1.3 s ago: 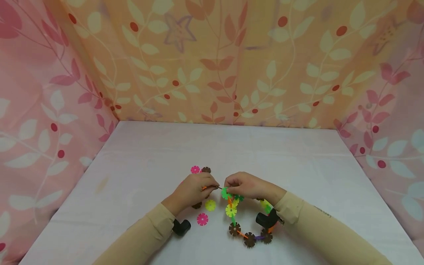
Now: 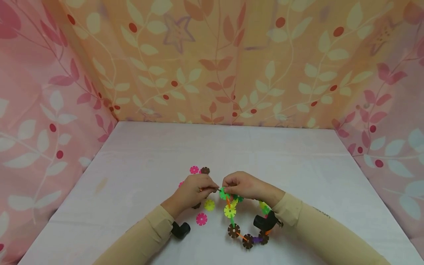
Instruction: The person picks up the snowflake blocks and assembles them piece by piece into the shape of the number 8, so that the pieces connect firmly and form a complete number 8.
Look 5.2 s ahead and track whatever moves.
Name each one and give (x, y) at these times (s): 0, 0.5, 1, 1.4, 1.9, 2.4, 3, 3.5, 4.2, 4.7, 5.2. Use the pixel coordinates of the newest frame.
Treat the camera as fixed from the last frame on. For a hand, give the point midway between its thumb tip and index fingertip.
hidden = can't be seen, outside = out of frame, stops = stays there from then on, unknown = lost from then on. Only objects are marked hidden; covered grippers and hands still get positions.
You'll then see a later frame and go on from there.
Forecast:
multicolored ring of snowflake blocks: (250, 219) (251, 216) (251, 215) (251, 216) (250, 218) (250, 214) (252, 213) (251, 213) (251, 213) (251, 211) (251, 209)
brown snowflake block: (217, 189) (218, 185) (216, 182) (219, 185) (217, 190) (223, 184) (226, 181) (224, 181) (223, 181) stops
yellow snowflake block: (210, 205) (210, 205) (210, 205) (210, 205) (210, 205) (210, 205) (213, 189) (215, 178) stops
left hand: (216, 191) (217, 187) (216, 185) (217, 189) (215, 193) (212, 201) (213, 191) (213, 178) (213, 178) stops
right hand: (224, 194) (224, 190) (226, 189) (225, 190) (224, 194) (228, 190) (226, 188) (226, 188) (223, 186) (223, 184) (222, 182)

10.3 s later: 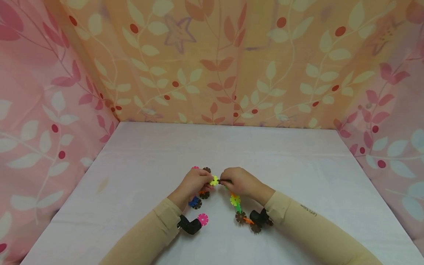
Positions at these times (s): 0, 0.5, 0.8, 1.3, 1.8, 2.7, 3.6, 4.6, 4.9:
brown snowflake block: (222, 180) (223, 181) (225, 180) (233, 175) (232, 175) hidden hidden hidden hidden
yellow snowflake block: (215, 181) (216, 182) (219, 179) (228, 169) (227, 170) (223, 174) (222, 175) (230, 171) (236, 168)
blue snowflake block: (193, 202) (193, 202) (193, 202) (193, 202) (193, 202) (208, 175) (215, 176) (222, 172) (230, 169)
orange snowflake block: (202, 192) (202, 192) (202, 192) (202, 192) (202, 192) (202, 192) (202, 192) (205, 189) (205, 182)
left hand: (213, 180) (214, 179) (205, 186) (201, 194) (196, 198) (206, 178) (213, 180) (205, 192) (205, 187)
right hand: (220, 185) (222, 186) (224, 181) (230, 172) (230, 175) (220, 177) (220, 177) (224, 176) (230, 174)

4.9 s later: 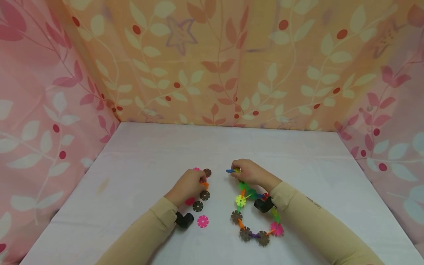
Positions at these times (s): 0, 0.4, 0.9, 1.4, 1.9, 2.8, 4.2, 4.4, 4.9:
yellow snowflake block: (237, 170) (235, 171) hidden hidden hidden hidden (233, 174) (233, 176) (232, 178)
orange snowflake block: (205, 184) (217, 175) (218, 174) (219, 174) (219, 174) (216, 173) (219, 169) (219, 170) (218, 174)
left hand: (206, 188) (215, 175) (217, 174) (218, 174) (218, 173) (215, 173) (218, 168) (218, 169) (217, 173)

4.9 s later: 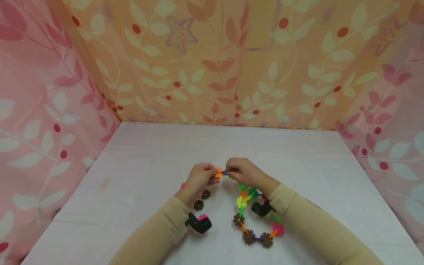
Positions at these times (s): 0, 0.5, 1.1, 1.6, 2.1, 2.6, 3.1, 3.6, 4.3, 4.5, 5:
multicolored ring of snowflake blocks: (258, 216) (258, 215) (264, 215) (265, 216) (259, 212) (252, 216) (251, 224) stops
brown snowflake block: hidden hidden (258, 179) (262, 179) (254, 177) (249, 179) (243, 184) stops
yellow snowflake block: (233, 177) (244, 176) (256, 175) (260, 173) (253, 171) (246, 174) (240, 179) stops
blue snowflake block: (225, 173) (230, 170) hidden hidden hidden hidden hidden hidden (233, 176) stops
orange snowflake block: (219, 173) (223, 169) (248, 165) (252, 163) (247, 159) (236, 164) (227, 170) stops
brown snowflake block: (206, 194) (206, 194) (206, 194) (206, 195) (206, 184) (216, 175) (220, 172) stops
left hand: (217, 173) (215, 185) (206, 195) (204, 196) (205, 186) (213, 177) (218, 175) (217, 177) (219, 174) stops
right hand: (225, 175) (227, 170) (249, 168) (252, 166) (249, 163) (236, 167) (226, 174) (225, 172) (225, 170) (227, 168) (229, 170)

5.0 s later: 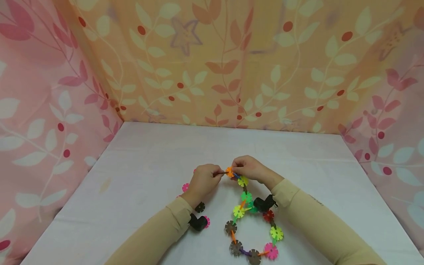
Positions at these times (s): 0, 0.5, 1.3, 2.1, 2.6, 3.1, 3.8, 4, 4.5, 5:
brown snowflake block: (245, 189) (249, 191) (254, 192) (253, 191) (254, 192) (253, 192) stops
yellow snowflake block: (243, 182) (247, 183) (253, 185) (252, 185) (252, 186) (250, 186) stops
orange snowflake block: (230, 172) (237, 172) (241, 171) (240, 171) hidden hidden hidden hidden hidden hidden
brown snowflake block: (223, 173) (230, 170) (234, 174) (231, 175) stops
brown snowflake block: (199, 207) (199, 207) (220, 179) (224, 176) (224, 175) (223, 176) (224, 177) (223, 176) (224, 177) (223, 174)
left hand: (223, 175) (211, 195) (219, 181) (222, 177) (222, 175) (223, 177) (224, 177) (223, 176) (223, 177) (216, 176)

